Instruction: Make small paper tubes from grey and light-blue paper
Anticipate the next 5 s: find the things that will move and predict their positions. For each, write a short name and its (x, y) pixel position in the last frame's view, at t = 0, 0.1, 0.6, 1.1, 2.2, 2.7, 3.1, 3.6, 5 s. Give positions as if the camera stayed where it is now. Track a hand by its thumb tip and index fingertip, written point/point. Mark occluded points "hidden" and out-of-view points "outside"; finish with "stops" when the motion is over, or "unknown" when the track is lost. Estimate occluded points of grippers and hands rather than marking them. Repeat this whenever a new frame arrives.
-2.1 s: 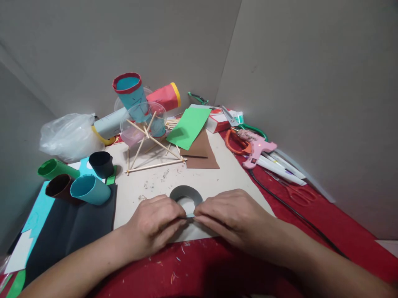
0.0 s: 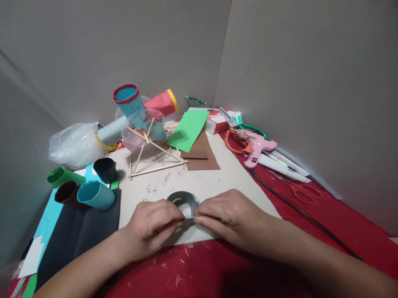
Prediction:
grey paper tube: (185, 206) (185, 207) (184, 207) (185, 208) (184, 205) (187, 208) (186, 206) (186, 207) (190, 212)
left hand: (180, 225)/(186, 223) (180, 226)/(187, 225) (182, 226)/(190, 218) (182, 225)/(188, 224) (184, 224)/(187, 220) (188, 233)/(191, 223) (181, 225)/(184, 223) (179, 224)/(186, 227) (186, 232)/(196, 224)
right hand: (195, 218)/(201, 229) (195, 218)/(201, 229) (194, 219)/(201, 228) (194, 219)/(199, 228) (196, 219)/(189, 224) (195, 223)/(199, 235) (198, 221)/(196, 228) (197, 222)/(200, 226) (193, 220)/(200, 226)

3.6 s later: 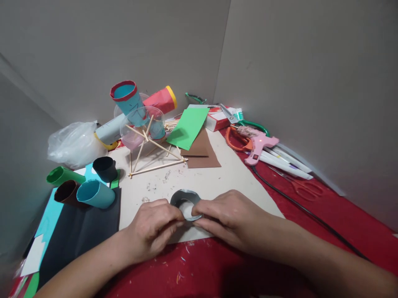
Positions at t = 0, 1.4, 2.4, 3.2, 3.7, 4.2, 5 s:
grey paper tube: (186, 205) (191, 210) (191, 212) (190, 208) (190, 209) (191, 210) (188, 206)
left hand: (179, 223)/(186, 225) (186, 230)/(196, 222) (187, 229)/(195, 224) (184, 223)/(189, 212) (187, 228)/(194, 223) (186, 227)/(195, 228) (184, 223)/(192, 212)
right hand: (197, 221)/(200, 224) (193, 219)/(200, 225) (200, 224)/(212, 235) (202, 225)/(215, 239) (200, 223)/(206, 234) (197, 225)/(208, 237) (202, 217)/(200, 223)

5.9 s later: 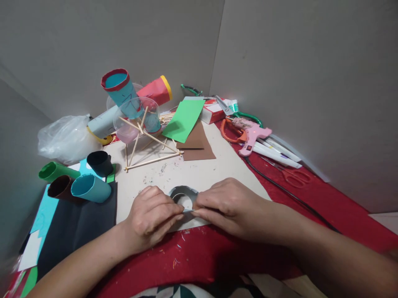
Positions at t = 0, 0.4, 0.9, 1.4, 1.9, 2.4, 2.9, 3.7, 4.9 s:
left hand: (179, 215)/(186, 210) (178, 217)/(187, 219) (183, 217)/(188, 219) (179, 213)/(184, 198) (184, 213)/(186, 194) (179, 211)/(180, 204) (179, 211)/(180, 209) (181, 216)/(189, 209) (181, 212)/(190, 211)
right hand: (194, 212)/(204, 219) (194, 216)/(191, 217) (193, 216)/(199, 226) (196, 205)/(199, 214) (192, 212)/(190, 215) (193, 209)/(192, 209) (194, 210)/(195, 213) (193, 211)/(189, 215) (194, 213)/(192, 220)

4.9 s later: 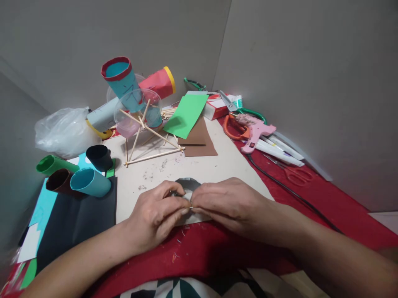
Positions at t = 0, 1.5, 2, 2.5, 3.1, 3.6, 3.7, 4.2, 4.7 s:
left hand: (182, 208)/(192, 206) (183, 209)/(188, 209) (182, 210)/(180, 209) (186, 215)/(180, 213) (187, 209)/(181, 216) (190, 212)/(182, 210) (191, 212)/(183, 210) (189, 213)/(182, 214) (185, 211)/(179, 215)
right hand: (196, 209)/(193, 216) (196, 208)/(186, 208) (192, 209)/(185, 208) (197, 208)/(186, 213) (199, 213)/(206, 224) (200, 212)/(202, 223) (199, 212)/(201, 223) (197, 215)/(196, 220) (194, 216)/(192, 221)

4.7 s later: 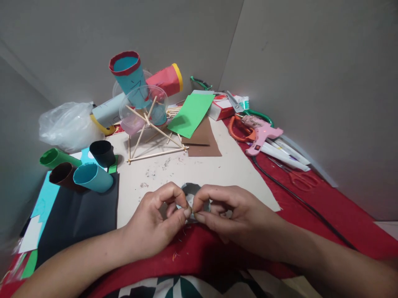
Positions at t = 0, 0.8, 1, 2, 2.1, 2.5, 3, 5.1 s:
left hand: (189, 209)/(183, 214) (191, 218)/(199, 217) (191, 218)/(196, 218) (190, 216)/(194, 211) (192, 217)/(193, 212) (192, 217)/(192, 210) (194, 224)/(206, 231) (192, 221)/(201, 223)
right hand: (198, 215)/(196, 220) (202, 213)/(198, 221) (205, 216)/(192, 218) (200, 220)/(197, 224) (199, 214)/(196, 222) (199, 214)/(196, 217) (211, 216)/(199, 222) (221, 221)/(212, 231)

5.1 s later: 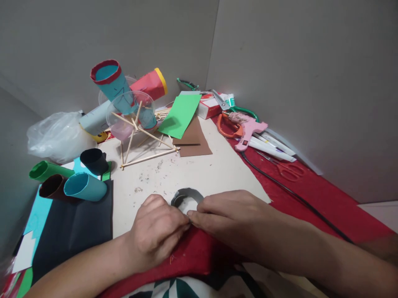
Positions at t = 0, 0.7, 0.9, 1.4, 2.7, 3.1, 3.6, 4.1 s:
grey paper tube: (187, 204) (187, 205) (187, 205) (188, 203) (186, 203) (185, 204) (186, 204) (197, 235)
left hand: (183, 224)/(191, 225) (182, 223)/(194, 224) (182, 224)/(194, 225) (183, 221)/(192, 224) (188, 222)/(192, 220) (183, 223)/(191, 226) (177, 210)/(177, 212) (185, 226)/(183, 220)
right hand: (211, 220)/(203, 232) (207, 219)/(211, 236) (204, 221)/(210, 237) (205, 218)/(197, 226) (204, 212)/(208, 229) (202, 217)/(206, 232) (205, 207)/(188, 195) (192, 218)/(188, 217)

